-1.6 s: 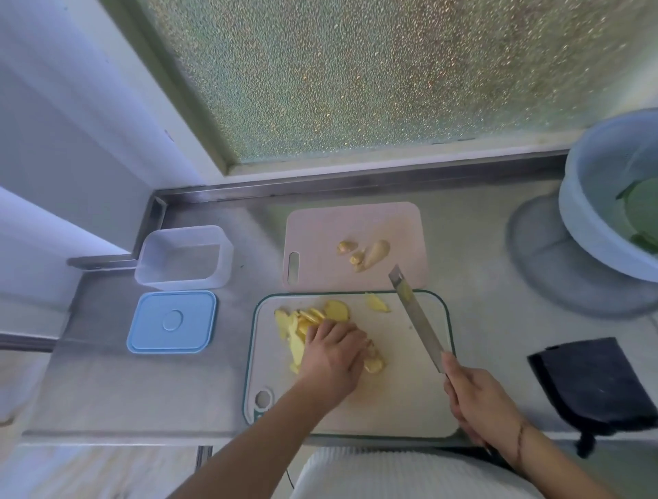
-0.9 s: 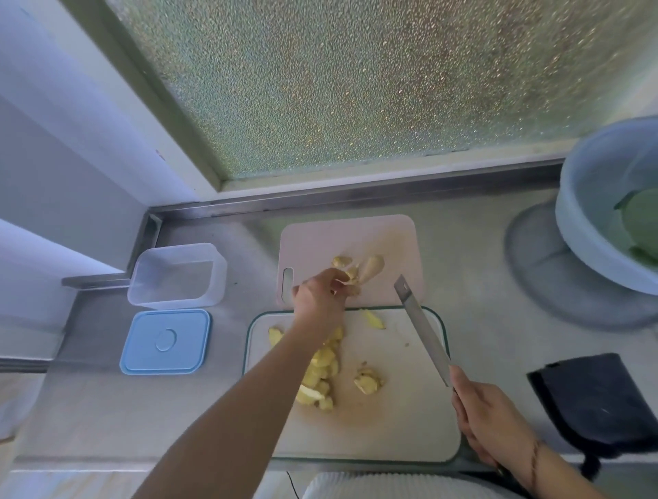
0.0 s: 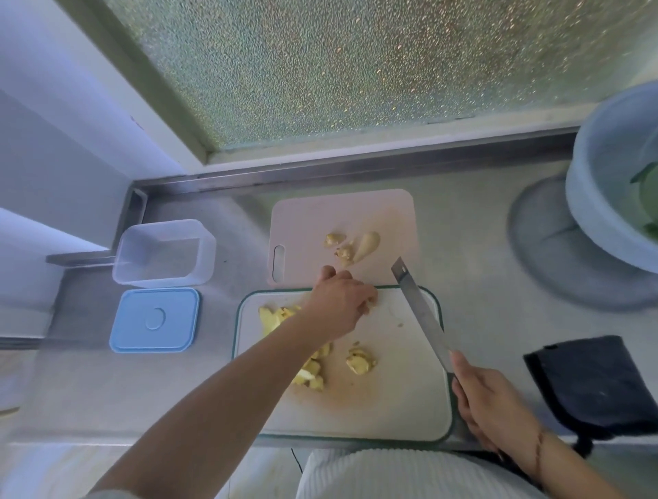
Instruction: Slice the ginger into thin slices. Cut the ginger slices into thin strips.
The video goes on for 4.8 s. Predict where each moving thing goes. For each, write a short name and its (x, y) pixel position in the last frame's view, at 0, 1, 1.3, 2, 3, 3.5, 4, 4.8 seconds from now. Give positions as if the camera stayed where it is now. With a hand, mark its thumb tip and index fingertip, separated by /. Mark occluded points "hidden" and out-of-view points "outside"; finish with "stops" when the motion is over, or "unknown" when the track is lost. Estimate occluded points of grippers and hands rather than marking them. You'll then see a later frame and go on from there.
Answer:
steel cleaver with black handle: (429, 325) (422, 339) (419, 353) (402, 361) (400, 364) (384, 373) (385, 376) (382, 371)
small bunch of cut ginger: (359, 362) (360, 372) (371, 372) (375, 370) (370, 371) (376, 369) (381, 368) (381, 368)
single narrow ginger slice: (369, 303) (371, 348) (371, 363) hidden hidden hidden hidden hidden
left hand: (366, 301)/(372, 296) (357, 368)/(361, 351) (373, 368)/(361, 350) (376, 381)/(380, 370) (354, 391)/(368, 380) (373, 380)/(376, 372) stops
right hand: (449, 351)/(468, 398) (444, 367)/(458, 416) (442, 380)/(462, 431) (418, 391)/(438, 437) (418, 394)/(437, 439) (402, 400)/(401, 446) (401, 390)/(403, 446) (399, 393)/(409, 450)

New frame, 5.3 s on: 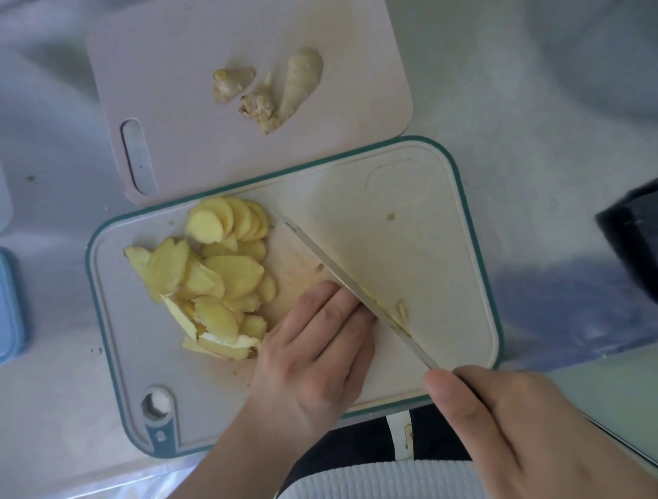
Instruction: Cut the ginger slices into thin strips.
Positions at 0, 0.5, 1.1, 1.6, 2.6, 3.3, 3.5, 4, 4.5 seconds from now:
steel cleaver with black handle: (378, 312) (373, 309) (374, 312) (370, 308) (340, 286) (362, 308) (358, 304) (359, 308) (364, 308)
left hand: (356, 310)/(359, 302) (355, 308)/(357, 304) (355, 306)/(357, 302) (355, 303)/(356, 301) (342, 305)/(349, 306) stops
right hand: (433, 358)/(462, 439) (421, 356)/(443, 431) (437, 371)/(451, 447) (428, 359)/(452, 444) (411, 377)/(417, 400) (422, 380)/(454, 439) (408, 357)/(439, 436) (414, 364)/(429, 441) (426, 378)/(440, 440)

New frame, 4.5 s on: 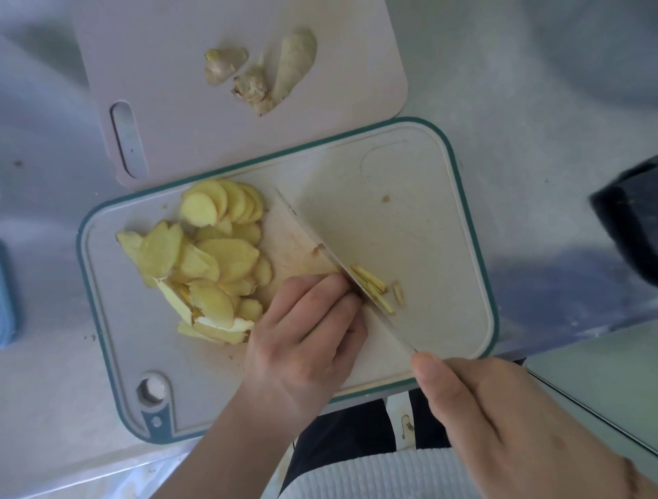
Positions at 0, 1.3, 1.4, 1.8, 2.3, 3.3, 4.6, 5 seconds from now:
steel cleaver with black handle: (360, 288) (343, 282) (350, 289) (327, 265) (322, 259) (322, 266) (383, 212) (344, 249)
small bunch of cut ginger: (373, 287) (373, 287) (373, 287) (373, 287) (373, 287) (373, 287) hidden (391, 225)
left hand: (341, 290)/(344, 291) (338, 290)/(337, 296) (338, 293)/(337, 296) (340, 290)/(337, 299) (341, 289)/(338, 303) (341, 291)/(334, 302) (323, 320)/(325, 329) (357, 322)/(357, 310)
right hand: (422, 351)/(436, 417) (400, 357)/(427, 402) (421, 379)/(426, 404) (380, 323)/(420, 393) (376, 324)/(420, 386) (376, 326)/(427, 394) (441, 243)/(483, 334) (409, 323)/(441, 319)

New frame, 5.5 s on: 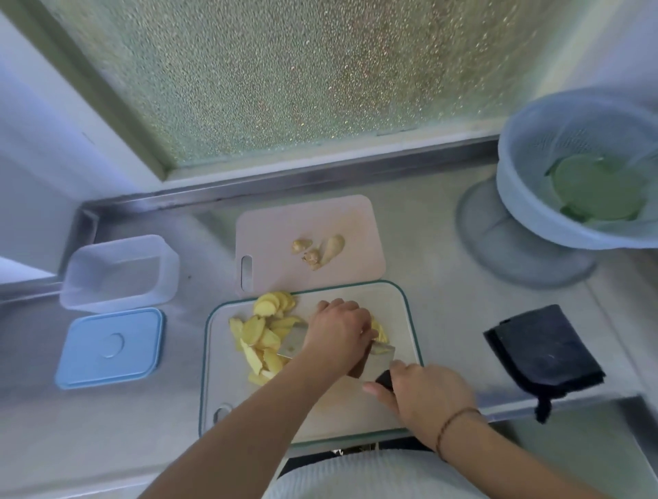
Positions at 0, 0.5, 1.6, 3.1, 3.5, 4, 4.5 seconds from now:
steel cleaver with black handle: (368, 358) (357, 359) (357, 325) (360, 334) (365, 337) (364, 350) (375, 349)
stack of round ginger slices: (273, 303) (273, 303) (288, 300) (321, 338) (327, 340) (334, 348) (338, 351)
left hand: (371, 333)/(360, 337) (356, 314)/(352, 318) (275, 295)/(280, 289) (292, 308)/(289, 301) (330, 360)/(317, 339) (328, 359)/(320, 342) (341, 366)/(325, 364)
right hand: (362, 387)/(394, 375) (368, 390)/(388, 372) (383, 361)/(406, 399) (379, 355)/(396, 398) (384, 360)/(402, 402) (385, 366)/(403, 414) (397, 372)/(418, 418)

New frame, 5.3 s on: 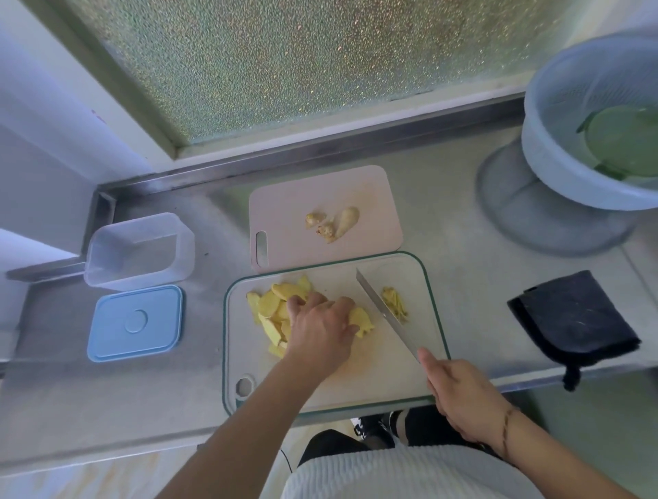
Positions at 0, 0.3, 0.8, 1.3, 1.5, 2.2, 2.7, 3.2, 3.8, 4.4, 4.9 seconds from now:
steel cleaver with black handle: (396, 323) (387, 327) (381, 329) (375, 331) (369, 326) (370, 326) (370, 326) (367, 325) (363, 320) (344, 299) (342, 299)
stack of round ginger slices: (361, 321) (373, 331) (369, 326) stops
left hand: (352, 317)/(350, 302) (372, 344)/(364, 321) unknown
right hand: (416, 348)/(440, 390) (406, 363)/(436, 397) unknown

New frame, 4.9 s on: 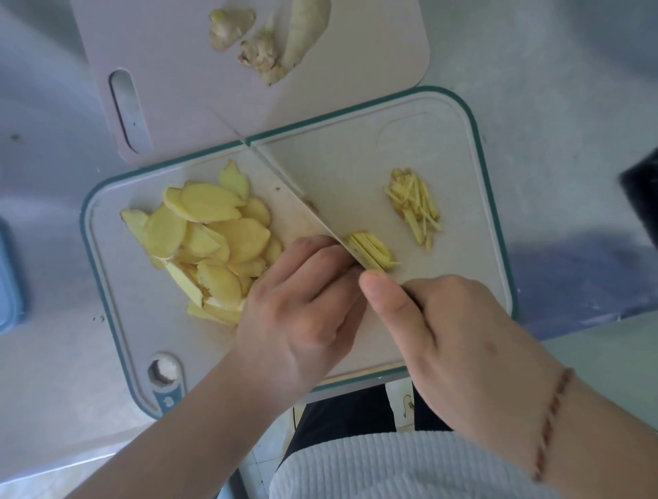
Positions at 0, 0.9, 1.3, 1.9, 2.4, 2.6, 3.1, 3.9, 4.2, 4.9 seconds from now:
steel cleaver with black handle: (314, 211) (310, 212) (353, 248) (343, 242) (338, 242) (305, 207) (311, 215) (338, 247) (312, 221) (331, 248)
left hand: (348, 254)/(348, 270) (332, 256)/(351, 273) (328, 256)/(342, 261) (333, 261)/(344, 262) (331, 264)/(341, 261) (335, 259)/(345, 270) (333, 267)/(344, 268) (325, 257)/(334, 263) (326, 267)/(334, 267) (320, 264)/(328, 269)
right hand: (375, 284)/(428, 354) (364, 276)/(424, 354) (431, 344)/(417, 364) (415, 334)/(418, 375) (407, 335)/(422, 388) (360, 277)/(414, 351) (371, 288)/(432, 367) (403, 342)/(437, 381) (370, 290)/(428, 370) (395, 348)/(428, 381)

